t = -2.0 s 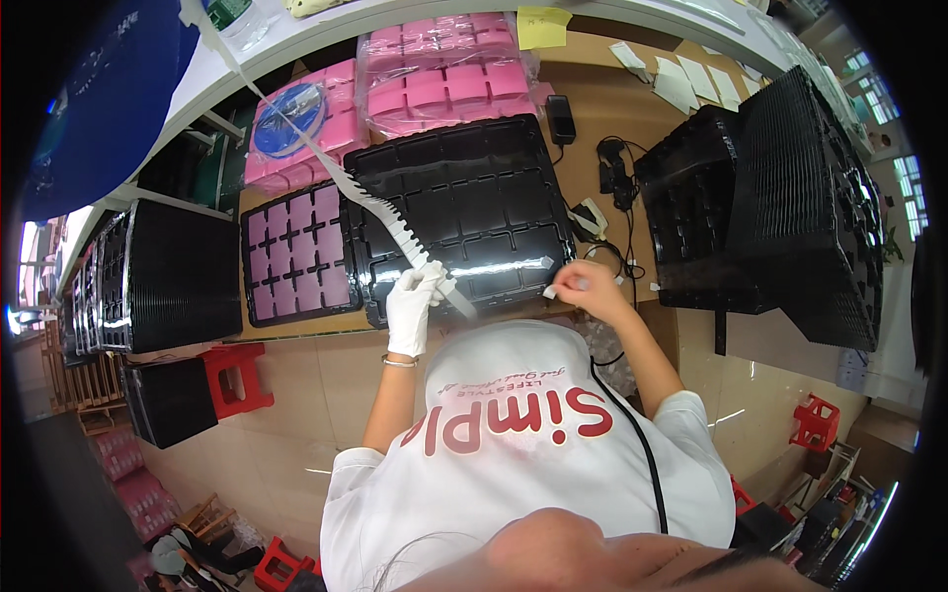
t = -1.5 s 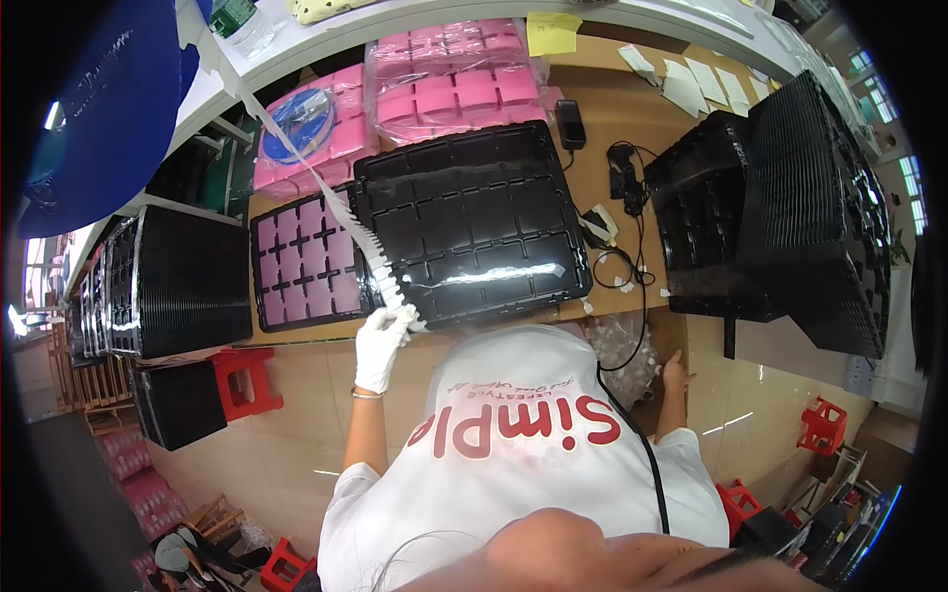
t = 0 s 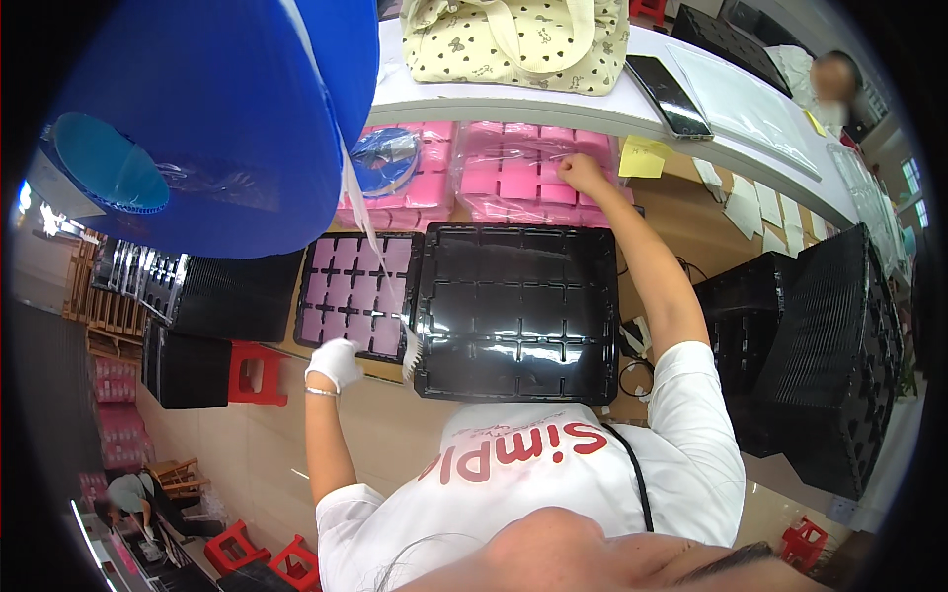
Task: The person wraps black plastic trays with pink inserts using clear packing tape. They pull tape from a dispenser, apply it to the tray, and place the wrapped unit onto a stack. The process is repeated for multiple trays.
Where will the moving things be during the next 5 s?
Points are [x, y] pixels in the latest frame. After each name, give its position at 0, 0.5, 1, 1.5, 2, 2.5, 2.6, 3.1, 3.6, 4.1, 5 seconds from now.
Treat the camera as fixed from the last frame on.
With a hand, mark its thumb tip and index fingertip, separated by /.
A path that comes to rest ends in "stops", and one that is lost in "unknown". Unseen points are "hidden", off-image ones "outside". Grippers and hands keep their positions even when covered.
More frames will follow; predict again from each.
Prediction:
black plastic tray: [517, 311] [517, 311] [517, 311] [517, 311] [517, 311] [517, 311] [517, 311] [517, 311] [517, 311] [518, 315] [362, 294]
pink foam insert sheet: [530, 175] [530, 176] [533, 207] [518, 277] [520, 309] [520, 310] [520, 310] [519, 308] [520, 309] [520, 310] [361, 294]
left hand: [357, 366]/[354, 347] [435, 202]/[482, 209] [459, 214]/[460, 210] [440, 323]/[436, 333] [444, 353]/[428, 370] [409, 307]/[389, 294] [437, 283]/[426, 263] [468, 267]/[451, 241] [439, 392]/[446, 377] [428, 359]/[411, 353] [300, 329]/[290, 332]
right hand: [557, 170]/[562, 170] [548, 194]/[552, 192] [600, 223]/[609, 215] [593, 316]/[601, 300] [589, 353]/[604, 336] [638, 318]/[646, 313] [623, 278]/[627, 268] [580, 269]/[588, 243] [602, 401]/[596, 379] [607, 367]/[626, 338] [631, 368]/[642, 341]

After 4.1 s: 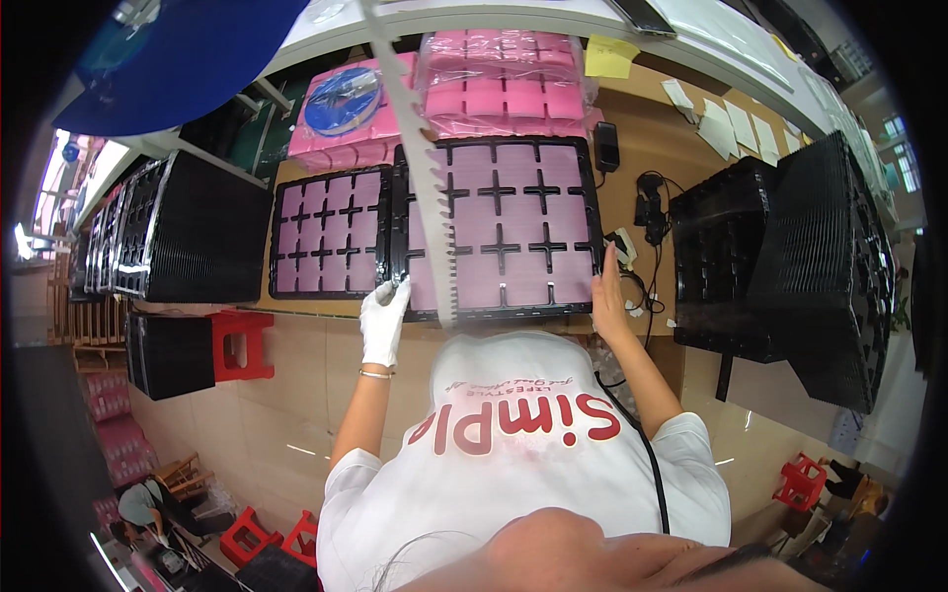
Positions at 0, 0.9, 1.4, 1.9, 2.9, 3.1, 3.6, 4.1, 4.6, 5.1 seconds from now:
white serrated tape strip: [430, 200] [430, 200] [430, 200] [413, 191] [318, 210] [350, 197] [339, 190] [337, 203] [325, 223] [340, 238]
black plastic tray: [496, 225] [334, 239] [328, 232] stops
pink foam insert sheet: [498, 222] [333, 239] [327, 232] stops
left hand: [407, 284]/[388, 283] [275, 285]/[265, 291] [398, 266]/[383, 233] [441, 304]/[448, 287] [398, 261]/[403, 267] [404, 264]/[408, 271] [405, 262]/[409, 271] [401, 268]/[404, 272] [389, 280]/[389, 284] [395, 290]/[397, 298]
right hand: [595, 277]/[610, 246] [620, 271]/[628, 245] [597, 284]/[610, 257] [516, 259]/[508, 250] [439, 233]/[438, 228] [430, 163]/[433, 160] [433, 164]/[435, 160] [453, 231]/[439, 233] [427, 294]/[431, 288] [437, 285]/[443, 281]

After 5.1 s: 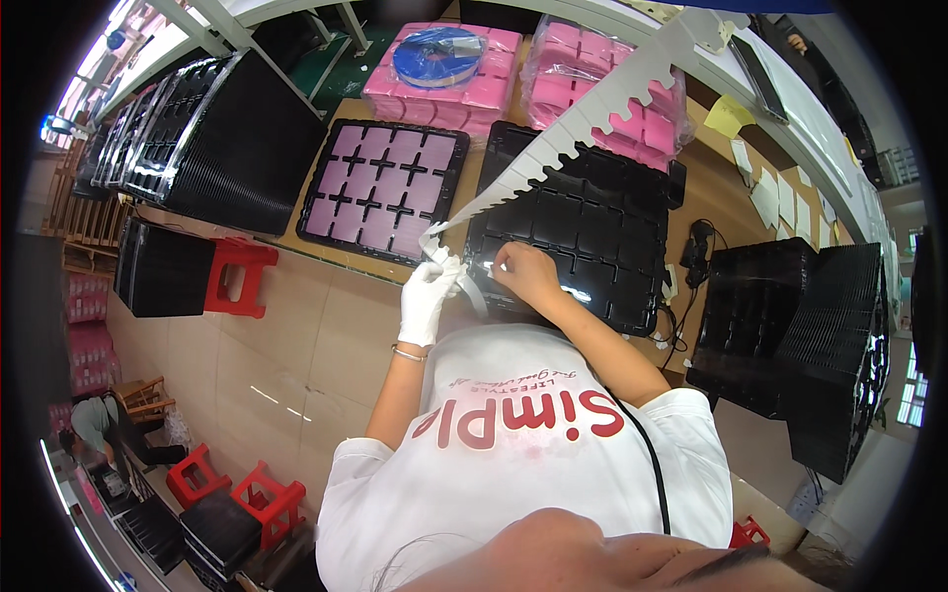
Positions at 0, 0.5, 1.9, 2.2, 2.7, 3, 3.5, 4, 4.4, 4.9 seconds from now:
white serrated tape strip: [492, 195] [482, 180] [512, 168] [515, 169] [525, 159] [530, 157] [551, 171] [565, 189] [589, 198] [567, 195]
left hand: [455, 263]/[454, 272] [462, 259]/[458, 265] [522, 240]/[520, 249] [523, 242]/[519, 252] [524, 244]/[517, 255] [528, 244]/[520, 253] [539, 261]/[531, 265] [553, 296]/[547, 297] [564, 295]/[554, 297] [533, 299]/[521, 302]
right hand: [497, 270]/[503, 268] [494, 271]/[499, 257] [542, 273]/[547, 268] [632, 196]/[637, 197] [639, 186]/[643, 187] [630, 209]/[633, 211] [549, 276]/[551, 272] [628, 309]/[634, 308] [626, 304]/[633, 304] [663, 401]/[667, 401]

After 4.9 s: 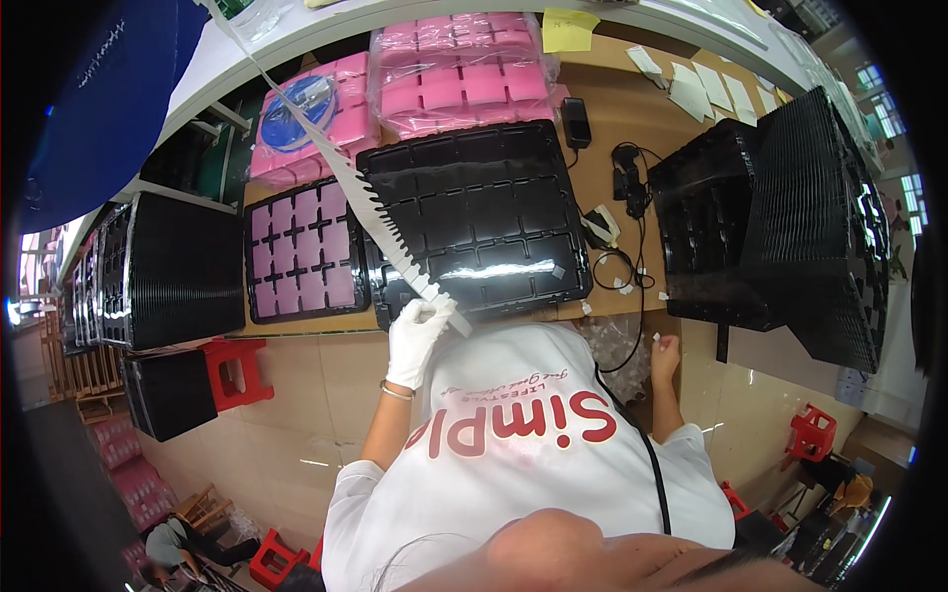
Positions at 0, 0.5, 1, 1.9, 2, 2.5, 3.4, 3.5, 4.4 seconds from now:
white serrated tape strip: [376, 225] [365, 224] [385, 214] [413, 209] [413, 209] [413, 209] [413, 209] [393, 228] [397, 218]
pink foam insert sheet: hidden hidden [449, 87] [458, 115] [457, 116] [473, 195] [468, 219] stops
left hand: [452, 306]/[445, 313] [435, 323]/[427, 328] [439, 332]/[427, 332] [352, 154]/[377, 153] [349, 152]/[370, 151] [390, 256]/[375, 249] [402, 278]/[397, 256] [404, 307]/[437, 317] [399, 194]/[383, 171]
right hand: [657, 339]/[662, 337] [576, 171]/[575, 165] [495, 107]/[487, 91] [526, 130]/[538, 116] [528, 134]/[539, 120] [558, 236]/[561, 224] [560, 252]/[564, 237] [560, 252]/[564, 237] [531, 157]/[537, 135]

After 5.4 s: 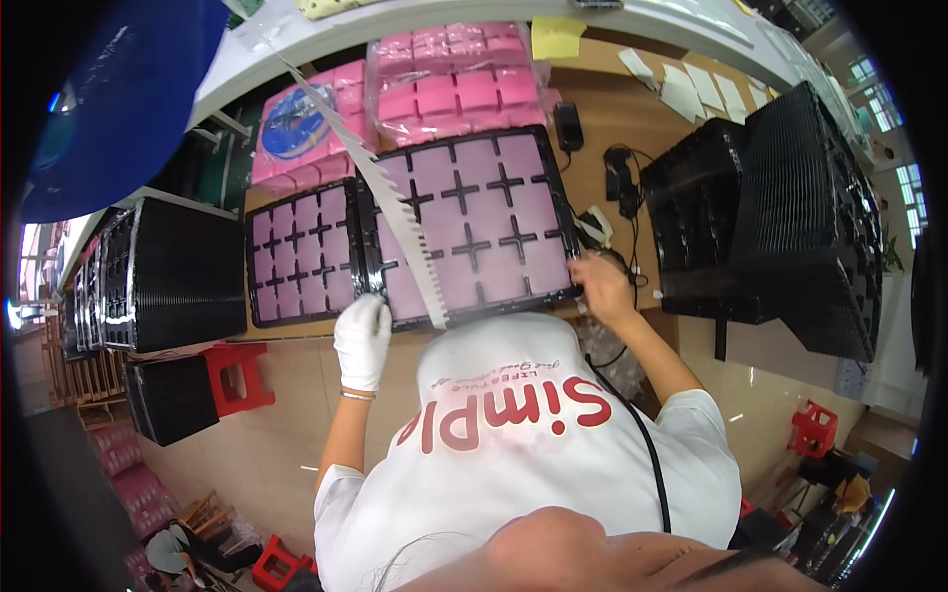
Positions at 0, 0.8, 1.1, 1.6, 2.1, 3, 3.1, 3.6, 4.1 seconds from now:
white serrated tape strip: [398, 222] [398, 222] [398, 222] [398, 222] [398, 222] [371, 219] [342, 215] [319, 233] [328, 229]
black plastic tray: [468, 225] [397, 234] [267, 262] [296, 259] [286, 257] [293, 262] stops
pink foam insert sheet: [468, 222] [402, 229] [268, 258] [300, 257] [287, 256] [293, 261] stops
left hand: [386, 312]/[378, 300] [334, 286]/[322, 284] [217, 326]/[213, 325] [283, 284]/[267, 283] [376, 287]/[354, 268] [411, 261]/[417, 265] [401, 261]/[409, 264] [360, 293]/[364, 291] [362, 298]/[366, 294]
right hand: [578, 284]/[576, 271] [590, 241]/[590, 220] [597, 234]/[591, 214] [600, 271]/[599, 250] [580, 278]/[580, 259] [446, 296]/[443, 289] [443, 299]/[445, 292] [392, 187]/[393, 183] [394, 168]/[398, 162]

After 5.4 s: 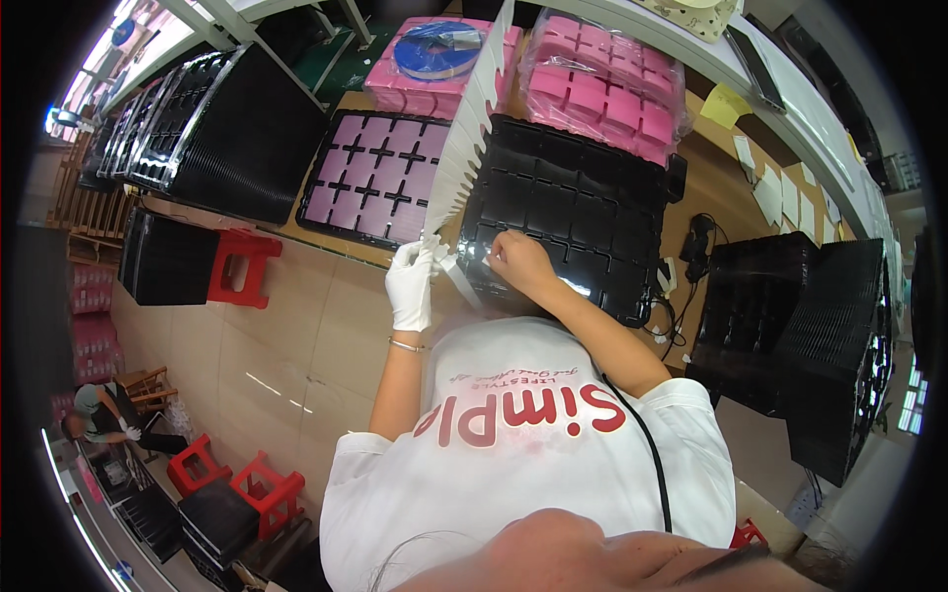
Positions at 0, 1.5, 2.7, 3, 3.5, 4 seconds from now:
white serrated tape strip: [456, 170] [524, 154] [401, 168] [404, 158] [529, 174] [392, 182]
left hand: [428, 247]/[430, 242] [491, 226]/[494, 230] [521, 254]/[514, 249] [525, 241]/[521, 240] [560, 240]/[554, 241] [535, 263]/[527, 264]
right hand: [492, 258]/[499, 256] [512, 252]/[517, 248] [633, 179]/[639, 178] [626, 201]/[627, 201] [564, 260]/[563, 259] [617, 299]/[621, 297]

